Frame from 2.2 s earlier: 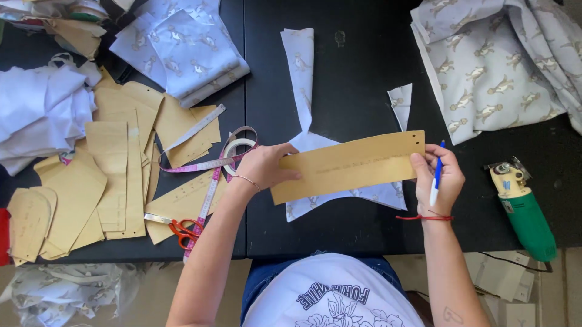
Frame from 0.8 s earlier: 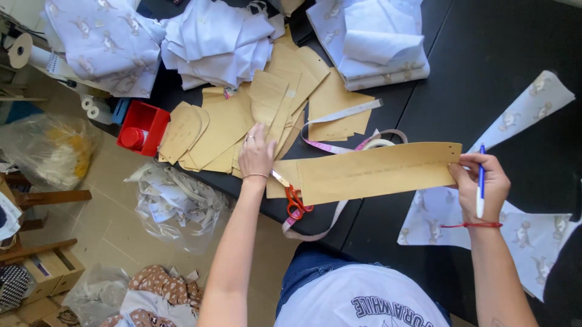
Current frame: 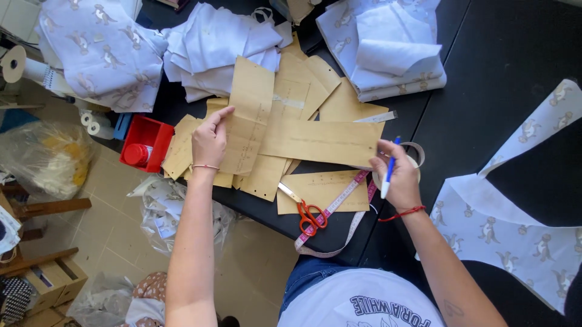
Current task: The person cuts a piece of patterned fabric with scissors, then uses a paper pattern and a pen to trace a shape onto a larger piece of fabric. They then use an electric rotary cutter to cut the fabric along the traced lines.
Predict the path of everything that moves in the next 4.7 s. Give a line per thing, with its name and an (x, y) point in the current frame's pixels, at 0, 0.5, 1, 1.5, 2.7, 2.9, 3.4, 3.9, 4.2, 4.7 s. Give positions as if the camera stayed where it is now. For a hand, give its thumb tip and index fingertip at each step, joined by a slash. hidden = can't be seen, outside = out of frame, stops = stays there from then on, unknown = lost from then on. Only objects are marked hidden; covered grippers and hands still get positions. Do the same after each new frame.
long brown paper pattern strip: (318, 142) (299, 141) stops
shorter creased brown paper pattern: (246, 116) (440, 240) (498, 244) (502, 240) (503, 240) (501, 240) (506, 240) (502, 240) (503, 238) (492, 239)
blue and white pen: (389, 169) (510, 259) (564, 281) (563, 275) (569, 277) (566, 276) outside (557, 245) outside (580, 326)
left hand: (224, 119)/(236, 107) (431, 227)/(449, 206) (449, 217)/(442, 196) (447, 212)/(444, 198) (490, 254)/(500, 222) (490, 252)/(499, 222) (488, 250)/(502, 221) (485, 250)/(507, 222) (485, 245)/(503, 223) (545, 275)/(574, 256)
right hand: (375, 158)/(383, 142) (501, 243)/(511, 228) (556, 263)/(581, 259) (560, 257)/(579, 256) (568, 257)/outside (569, 255)/outside outside (549, 231)/(551, 228) outside outside

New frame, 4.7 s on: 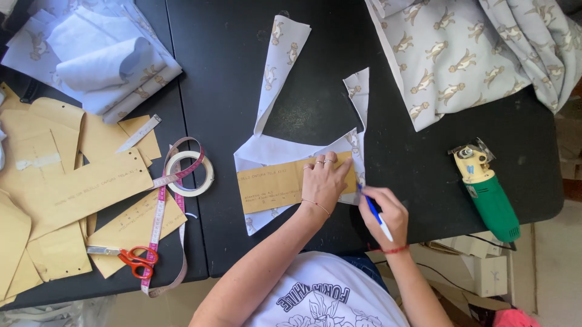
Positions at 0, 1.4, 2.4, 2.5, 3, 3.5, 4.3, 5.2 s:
shorter creased brown paper pattern: (296, 183) (305, 179) (302, 182) (301, 180) (298, 180) (170, 166) stops
blue and white pen: (375, 213) (289, 199) (279, 164) (303, 162) (402, 182) (416, 186) stops
green electric rotary cutter: (486, 192) (486, 192) (486, 192) (486, 192) (486, 192) (486, 191) (421, 189) (380, 186)
left hand: (344, 187)/(349, 162) (248, 206)/(253, 202) (244, 213)/(251, 184) (245, 212)/(252, 184) (239, 184)/(231, 185) (217, 212)/(218, 207) (365, 228)/(368, 211) (360, 230)/(364, 212)
right hand: (361, 196)/(358, 192) (267, 214)/(265, 209) (255, 172)/(253, 169) (275, 170)/(273, 167) (401, 194)/(413, 199) (468, 200)/(500, 185) (429, 211)/(413, 188) (384, 208)/(367, 181)

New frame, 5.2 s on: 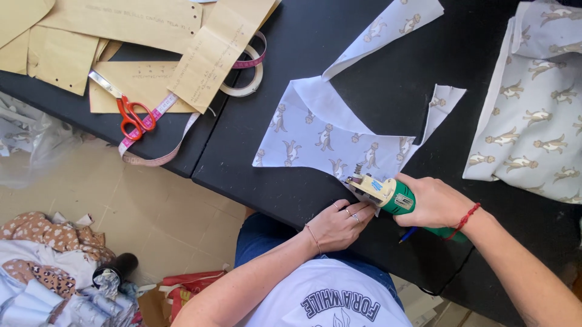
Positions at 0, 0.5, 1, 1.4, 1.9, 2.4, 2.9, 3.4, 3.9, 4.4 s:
green electric rotary cutter: (400, 199) (369, 182) (353, 172) (320, 156) (281, 141) (410, 224) (432, 274) (430, 282) (396, 286) (382, 245)
small patterned fabric scraps: hidden hidden hidden hidden hidden (258, 185) (311, 198) (381, 214) (419, 232) (419, 232)
left hand: (360, 225)/(374, 212) (359, 224)/(373, 214) (268, 167)/(275, 160) (258, 162)/(267, 156) (251, 159)/(262, 158) (246, 164)/(259, 165) (316, 202)/(311, 184) (370, 213)/(377, 210) (375, 180)/(385, 175) (377, 185)/(389, 150)
right hand: (396, 219)/(392, 187) (366, 206)/(367, 174) (352, 198)/(354, 166) (322, 184)/(328, 155) (289, 169)/(292, 142) (389, 240)/(401, 221) (406, 277)/(420, 264) (408, 281)/(424, 267) (376, 283)/(383, 282) (363, 236)/(374, 235)

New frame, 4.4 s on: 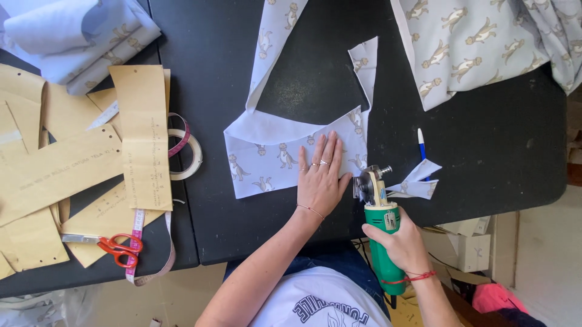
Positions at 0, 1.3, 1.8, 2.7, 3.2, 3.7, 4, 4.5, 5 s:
green electric rotary cutter: (383, 227) (378, 177) (409, 157) (387, 120) (366, 120) (342, 122) (323, 126) (294, 132) (260, 137)
left hand: (351, 172)/(340, 139) (346, 175)/(336, 140) (346, 175)/(348, 150) stops
right hand: (365, 225)/(376, 215) (352, 182)/(371, 170) (393, 174)/(398, 144) (395, 142)/(379, 119) (373, 145)/(356, 115) (349, 147)/(336, 118) (333, 150)/(319, 121) (303, 157)/(294, 127) (270, 162)/(264, 133)

